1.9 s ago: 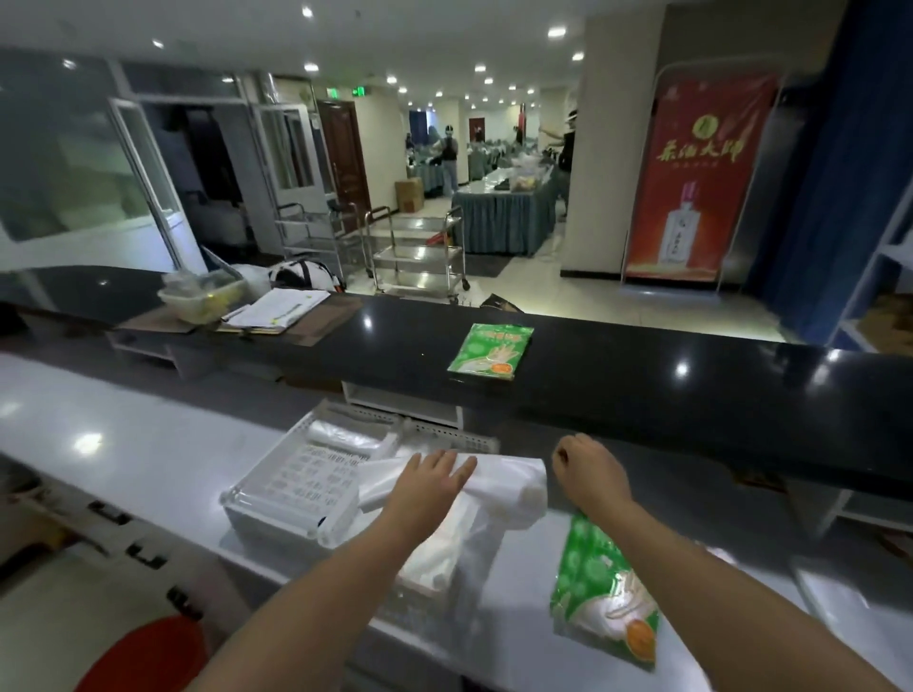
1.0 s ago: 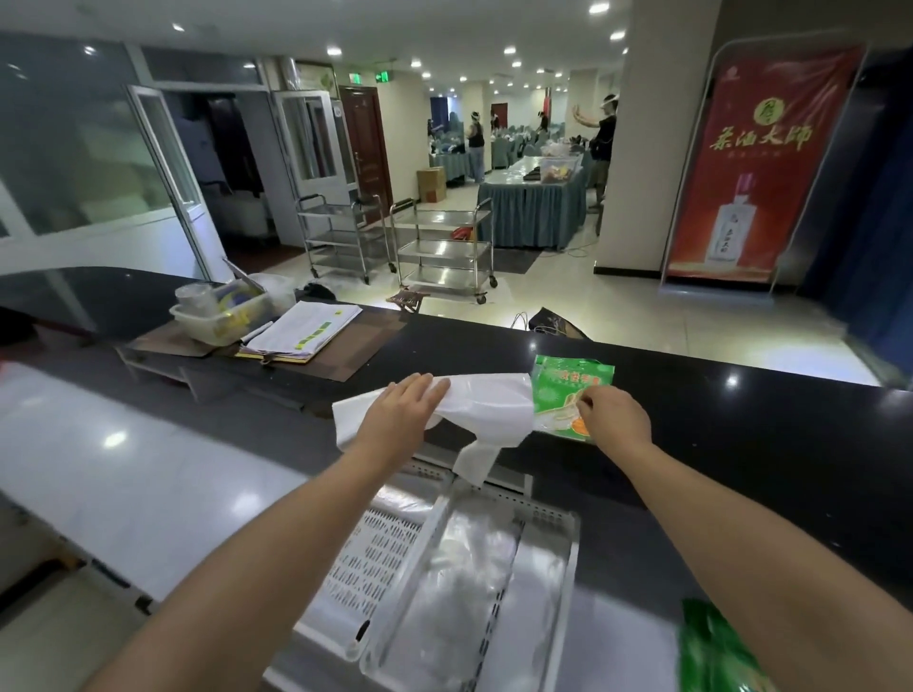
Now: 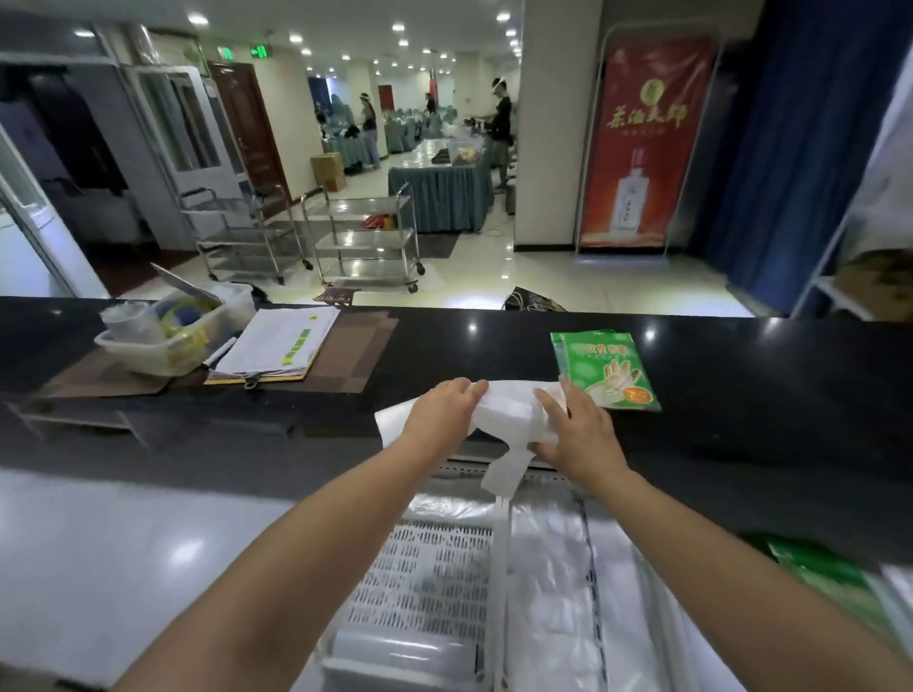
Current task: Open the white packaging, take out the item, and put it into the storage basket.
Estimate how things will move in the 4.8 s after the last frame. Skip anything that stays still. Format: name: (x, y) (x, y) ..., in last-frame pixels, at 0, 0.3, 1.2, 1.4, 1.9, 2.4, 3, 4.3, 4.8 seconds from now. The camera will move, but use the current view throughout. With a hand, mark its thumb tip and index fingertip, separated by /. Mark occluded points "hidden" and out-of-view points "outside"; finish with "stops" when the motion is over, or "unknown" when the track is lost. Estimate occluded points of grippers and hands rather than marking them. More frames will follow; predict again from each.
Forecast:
white plastic bag bundle: (485, 414) (553, 467) (866, 669) outside (814, 688) outside outside outside outside
left hand: (458, 412)/(480, 371) (533, 470)/(563, 431) (824, 663)/(825, 644) outside/(771, 656) (812, 666)/(789, 632) (793, 652)/(753, 619) (764, 638)/(754, 635) (774, 684)/(722, 636) (798, 683)/(726, 646)
right hand: (533, 447)/(540, 392) (613, 490)/(604, 445) (892, 606)/(854, 574) (872, 633)/(827, 574) (856, 642)/(829, 577) (806, 639)/(794, 593) (806, 607)/(802, 607) (824, 660)/(832, 681) (837, 684)/(810, 672)

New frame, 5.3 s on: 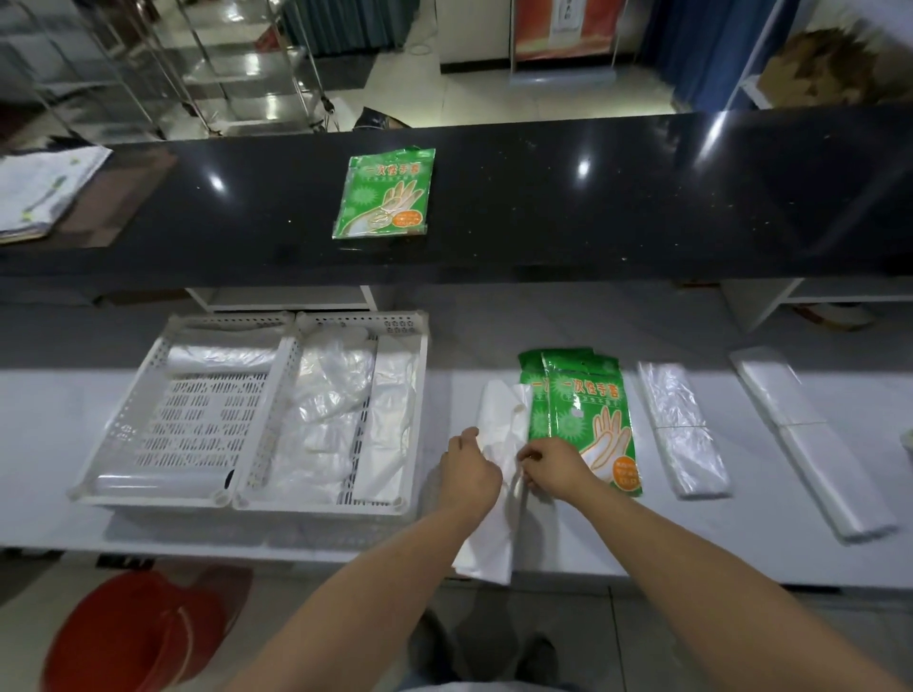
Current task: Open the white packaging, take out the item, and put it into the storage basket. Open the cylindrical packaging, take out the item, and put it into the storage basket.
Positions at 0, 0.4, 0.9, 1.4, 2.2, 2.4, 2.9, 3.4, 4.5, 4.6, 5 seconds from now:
white plastic bag bundle: (496, 482) (497, 470) (505, 467) (505, 442) (372, 413) (381, 411) (385, 420) (388, 409) stops
left hand: (478, 467)/(476, 433) (525, 492)/(496, 464) (496, 473)/(487, 448) (491, 467)/(496, 453) (366, 409)/(365, 398) (373, 416)/(382, 405) (376, 419)/(381, 397) (412, 383)/(425, 372) outside outside outside
right hand: (534, 467)/(518, 468) (532, 463)/(523, 451) (536, 457)/(500, 412) (520, 425)/(497, 421) (436, 382)/(427, 362) (433, 386)/(424, 368) (407, 407)/(406, 391) (462, 389)/(466, 388) outside outside outside

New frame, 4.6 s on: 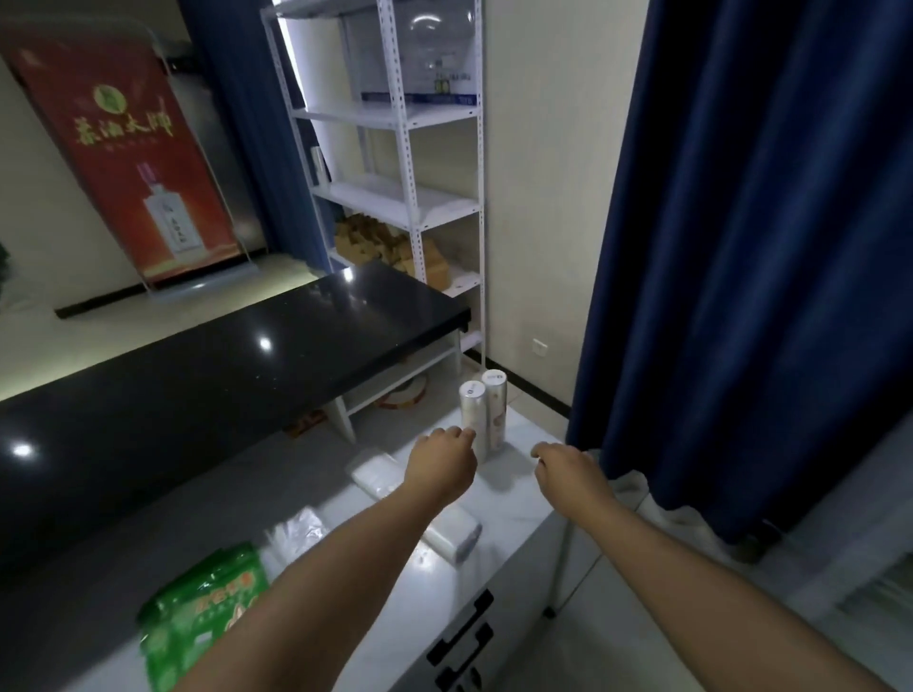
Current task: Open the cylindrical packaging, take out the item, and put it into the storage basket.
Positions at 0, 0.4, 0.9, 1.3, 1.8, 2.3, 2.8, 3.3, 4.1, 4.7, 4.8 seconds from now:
white cylindrical roll with printed label: (474, 418) (477, 416) (475, 420) (433, 444) (295, 568) outside outside outside outside outside outside
left hand: (465, 448)/(472, 433) (486, 397)/(467, 372) (477, 413)/(456, 405) (437, 441)/(410, 427) (287, 591)/(250, 560) outside outside outside outside outside outside
right hand: (543, 459)/(534, 449) (528, 402)/(522, 393) (512, 418)/(511, 425) (466, 461)/(452, 433) (338, 579)/(326, 552) outside outside outside outside outside outside

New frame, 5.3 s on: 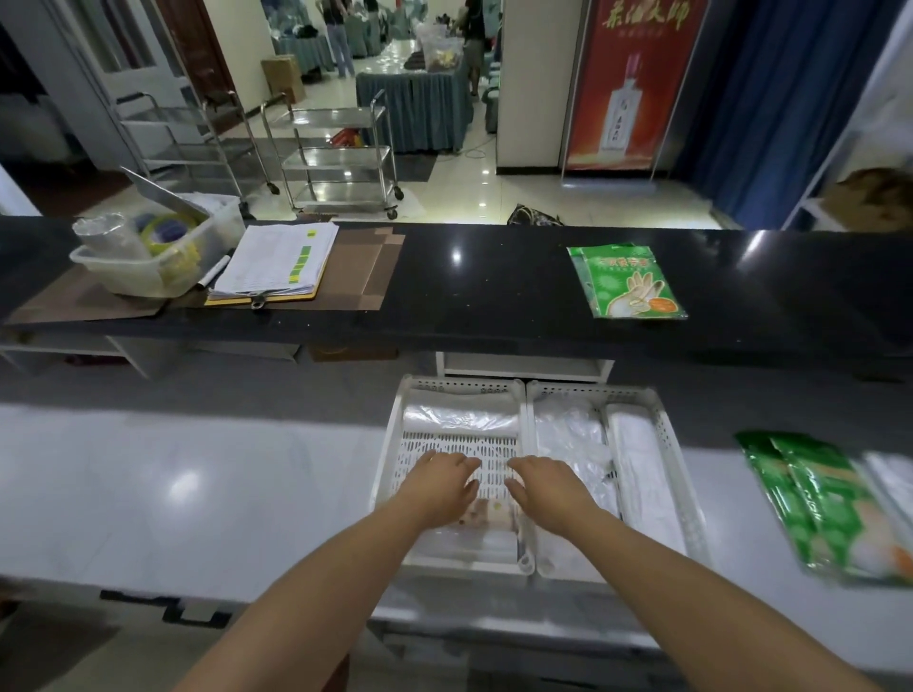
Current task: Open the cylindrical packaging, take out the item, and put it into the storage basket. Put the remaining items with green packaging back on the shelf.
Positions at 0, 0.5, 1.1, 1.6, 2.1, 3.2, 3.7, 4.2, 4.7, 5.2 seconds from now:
green disposable glove packet: (845, 507) (845, 507) (845, 507) (845, 507) (831, 510) (802, 515) (892, 537) outside outside outside
left hand: (474, 476)/(478, 455) (640, 483)/(661, 463) (839, 543)/(827, 521) (810, 499)/(800, 488) (831, 503)/(803, 487) (780, 512)/(768, 501) (866, 528)/(864, 529) outside outside outside
right hand: (507, 477)/(508, 459) (763, 506)/(770, 523) outside outside (890, 525)/(870, 515) (866, 512)/(868, 515) outside outside outside outside

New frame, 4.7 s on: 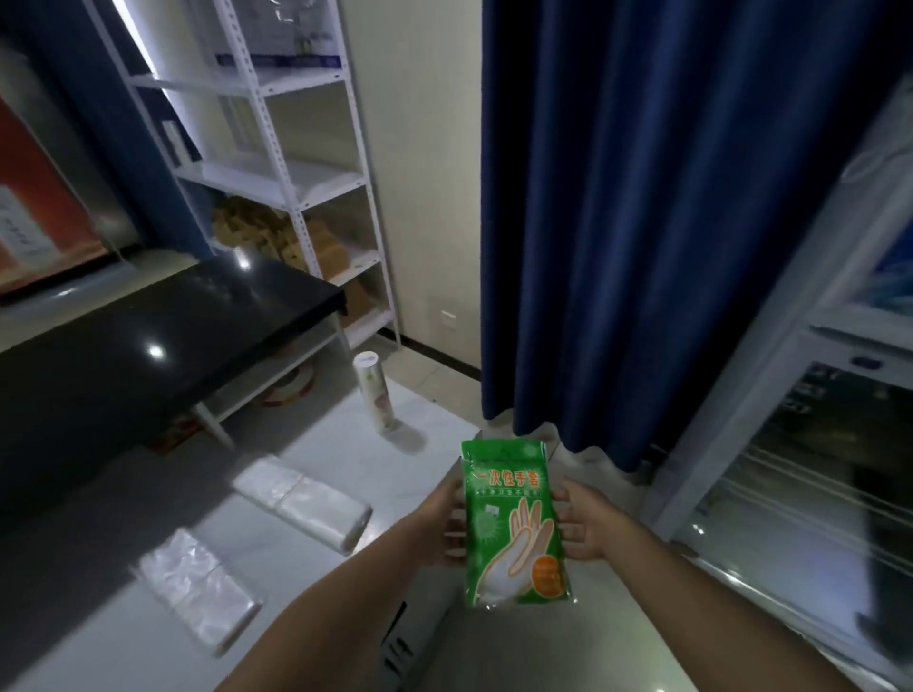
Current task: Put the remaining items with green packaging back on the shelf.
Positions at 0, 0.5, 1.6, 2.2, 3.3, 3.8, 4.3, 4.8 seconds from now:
green disposable glove packet: (514, 522) (553, 432) (471, 297) (397, 263) (250, 228) (168, 245) (117, 233) (136, 203)
left hand: (472, 478)/(484, 514) (511, 397)/(529, 426) (439, 291)/(458, 300) (365, 260)/(384, 271) (221, 225)/(241, 232) (145, 243)/(157, 245) (96, 230)/(105, 232) (120, 199)/(125, 204)
right hand: (551, 486)/(538, 504) (581, 400)/(575, 429) (481, 274)/(480, 288) (401, 240)/(404, 256) (249, 213)/(252, 219) (164, 237)/(170, 238) (115, 224)/(123, 232) (144, 195)/(147, 198)

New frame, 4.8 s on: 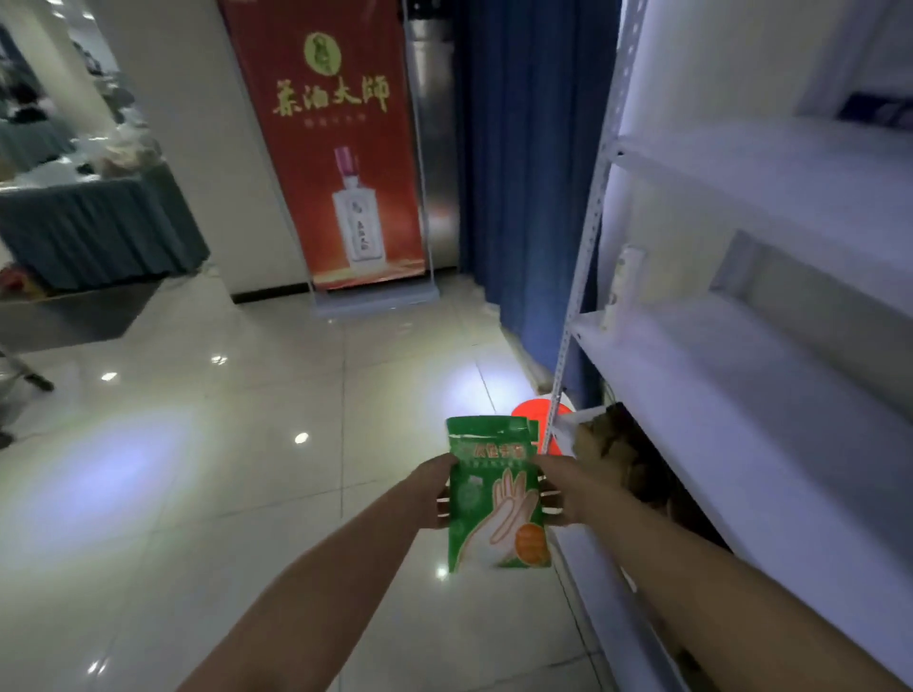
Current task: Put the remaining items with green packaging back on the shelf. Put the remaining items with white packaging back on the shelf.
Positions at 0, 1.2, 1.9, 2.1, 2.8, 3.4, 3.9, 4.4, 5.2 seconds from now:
green disposable glove packet: (496, 492) outside outside outside outside outside outside outside hidden
left hand: (470, 470)/(472, 483) outside outside outside outside outside outside outside unknown
right hand: (522, 469)/(524, 482) outside outside outside outside outside outside outside unknown

